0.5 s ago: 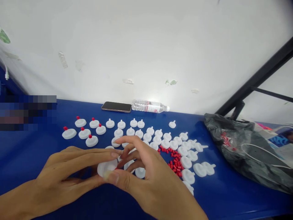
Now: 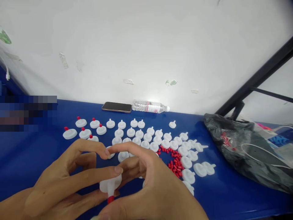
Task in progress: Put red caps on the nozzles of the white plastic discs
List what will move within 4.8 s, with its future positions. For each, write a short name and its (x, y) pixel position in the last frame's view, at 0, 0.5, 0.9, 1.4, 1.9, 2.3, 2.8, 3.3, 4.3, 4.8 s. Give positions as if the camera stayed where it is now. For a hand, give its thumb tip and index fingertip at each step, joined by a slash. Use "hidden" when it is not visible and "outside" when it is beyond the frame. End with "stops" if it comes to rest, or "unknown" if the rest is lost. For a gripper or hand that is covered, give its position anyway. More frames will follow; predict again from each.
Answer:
white plastic disc with nozzle: (111, 183) (106, 150) (104, 136) stops
white plastic disc with nozzle: (110, 123) (110, 123) (110, 123) (110, 123) (113, 124) (120, 116) (125, 140) (133, 178) (126, 167) (125, 169)
small red cap: (111, 199) (106, 148) (105, 131) (103, 133) stops
right hand: outside/(97, 158) (101, 174)/(115, 140) (169, 129)/(165, 129) (171, 129)/(166, 129) (180, 153)/(174, 152) (173, 152)/(166, 148) (174, 151)/(168, 155) (159, 146)/(154, 150) (125, 170)/(123, 136) (103, 197)/(113, 139)

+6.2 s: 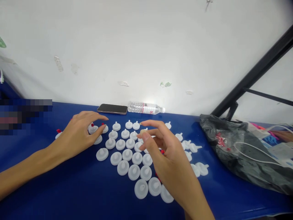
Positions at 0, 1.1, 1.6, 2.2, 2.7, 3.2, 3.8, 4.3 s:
white plastic disc with nozzle: (102, 154) (101, 160) (110, 152) (113, 145) (115, 149) (115, 153) (117, 154) (116, 158)
small red cap: hidden hidden hidden (137, 150) (123, 156) hidden hidden hidden
left hand: (105, 125)/(105, 122) (105, 158)/(108, 152) (109, 153)/(115, 149) (113, 148)/(123, 138) (108, 151)/(121, 140) (109, 156)/(122, 143) (111, 156)/(121, 145) (117, 165)/(120, 148)
right hand: (140, 131)/(137, 127) (171, 165)/(166, 164) (169, 160)/(164, 162) (137, 153)/(137, 158) (117, 159)/(118, 156) (116, 158)/(111, 164) (124, 156)/(120, 155) (116, 150)/(118, 149)

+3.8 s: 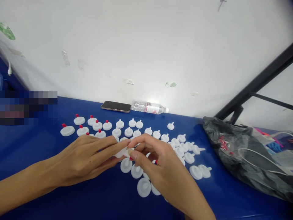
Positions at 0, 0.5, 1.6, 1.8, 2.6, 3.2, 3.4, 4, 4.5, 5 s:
white plastic disc with nozzle: (122, 151) (122, 155) (123, 158) (125, 156) (100, 152) hidden hidden hidden hidden hidden
white plastic disc with nozzle: (115, 141) (115, 141) (115, 141) (115, 141) (115, 141) (114, 141) (113, 143) (110, 137) (109, 149) (107, 153)
small red cap: hidden hidden hidden hidden hidden hidden hidden hidden (140, 145) (121, 154)
left hand: (116, 153)/(127, 143) (122, 162)/(125, 145) (120, 159)/(127, 152) (121, 156)/(125, 152) (106, 147)/(98, 148) (109, 136)/(111, 136) (110, 139)/(110, 140) (113, 137)/(113, 135) (122, 161)/(115, 144) (119, 165)/(119, 146)
right hand: (129, 154)/(126, 152) (122, 147)/(124, 146) (112, 158)/(118, 141) (110, 154)/(116, 142) (161, 127)/(154, 135) (165, 149)/(160, 151) (173, 154)/(168, 157) (171, 150)/(166, 155) (134, 147)/(132, 145) (114, 156)/(111, 156)

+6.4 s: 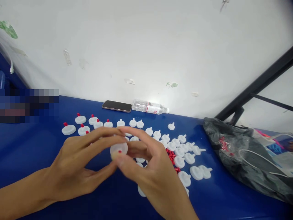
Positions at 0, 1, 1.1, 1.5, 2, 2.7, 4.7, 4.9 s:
white plastic disc with nozzle: (119, 150) (108, 139) stops
white plastic disc with nozzle: (119, 132) (119, 132) (119, 134) (118, 133) (119, 139) (121, 154) (121, 158) (127, 160)
small red cap: (120, 152) (107, 135) (106, 135) (106, 135) hidden hidden hidden hidden
small red cap: hidden hidden hidden hidden (157, 147) (135, 151) hidden (124, 162)
left hand: (112, 147)/(121, 135) (115, 134)/(118, 130) (116, 134)/(118, 129) (117, 132)/(117, 130) (110, 129)/(120, 128) (119, 155)/(132, 148) unknown
right hand: (107, 157)/(116, 130) (164, 147)/(159, 153) (170, 159)/(164, 161) (173, 164)/(166, 168) (158, 150)/(153, 151) (129, 153)/(129, 147) (112, 173)/(113, 140) (111, 163)/(120, 132)

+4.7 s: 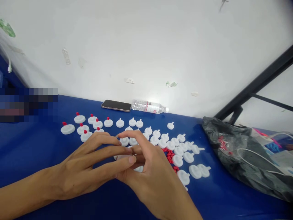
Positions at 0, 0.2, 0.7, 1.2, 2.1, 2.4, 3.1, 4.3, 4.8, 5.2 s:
white plastic disc with nozzle: (120, 157) (126, 159) (114, 130) (110, 133) (111, 130) stops
white plastic disc with nozzle: (120, 123) (120, 123) (120, 123) (120, 123) (120, 123) (123, 128) (110, 143) (125, 148) (126, 149) (125, 159)
small red cap: hidden (122, 161) (111, 127) hidden hidden (110, 126) stops
small red cap: hidden hidden hidden hidden hidden hidden hidden (139, 151) (138, 149) (136, 162)
right hand: (111, 172)/(112, 139) (109, 162)/(119, 131) (153, 123)/(152, 116) (152, 124)/(146, 124) (171, 158)/(165, 162) (160, 161)/(157, 163) (167, 158)/(161, 166) (138, 154)/(143, 155) (137, 154)/(145, 156) (123, 174)/(144, 156)

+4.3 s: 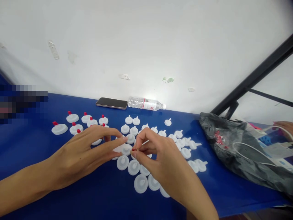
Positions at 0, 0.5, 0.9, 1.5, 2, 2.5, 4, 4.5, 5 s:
white plastic disc with nozzle: (119, 147) (120, 148) (119, 159) (121, 175) (111, 131) (106, 140) (107, 138) (107, 138) hidden
small red cap: (134, 149) (133, 147) (130, 161) (115, 197) (111, 129) (110, 137) (108, 135) (108, 135) hidden
small red cap: hidden hidden hidden hidden hidden hidden hidden (156, 144) (142, 148)
left hand: (113, 151)/(128, 139) (112, 151)/(127, 141) (108, 163)/(121, 151) unknown
right hand: (134, 153)/(138, 154) (133, 152)/(141, 154) (116, 175)/(139, 154) outside/(104, 147) (140, 132)/(148, 115) (153, 127)/(155, 116) (170, 156)/(162, 159) (159, 146)/(154, 146) (142, 151)/(139, 153)

